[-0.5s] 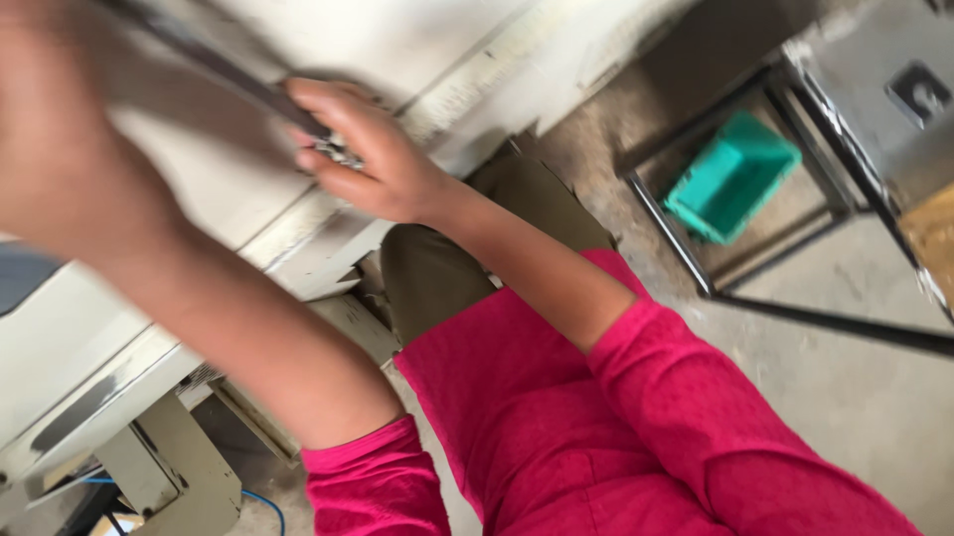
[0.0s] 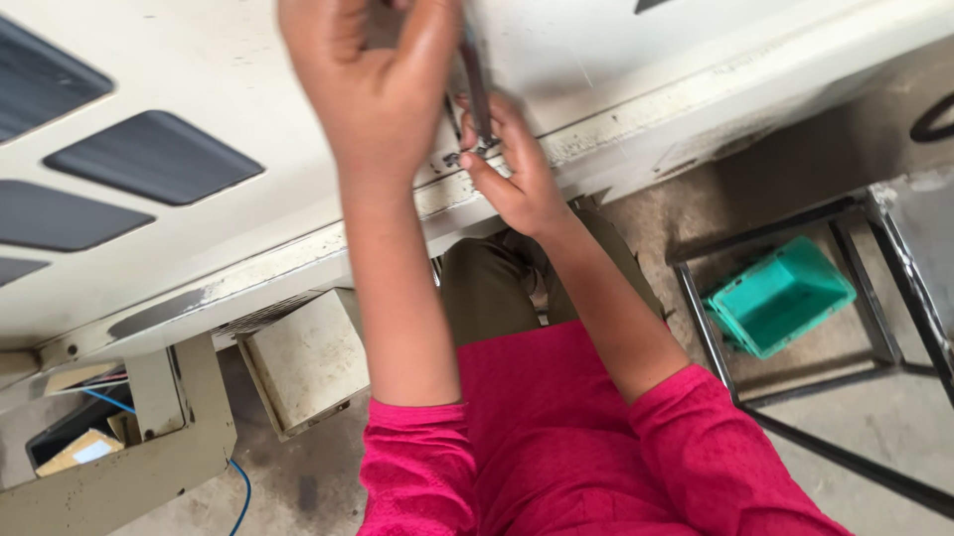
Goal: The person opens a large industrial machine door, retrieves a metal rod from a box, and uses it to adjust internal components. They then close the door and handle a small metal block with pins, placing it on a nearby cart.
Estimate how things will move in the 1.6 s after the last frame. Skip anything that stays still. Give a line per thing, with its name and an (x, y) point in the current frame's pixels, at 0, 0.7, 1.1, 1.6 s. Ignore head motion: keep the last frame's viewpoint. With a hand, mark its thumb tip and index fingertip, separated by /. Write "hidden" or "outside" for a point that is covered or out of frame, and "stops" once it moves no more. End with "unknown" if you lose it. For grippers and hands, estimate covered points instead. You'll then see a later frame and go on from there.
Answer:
left hand: outside/(419, 4) outside stops

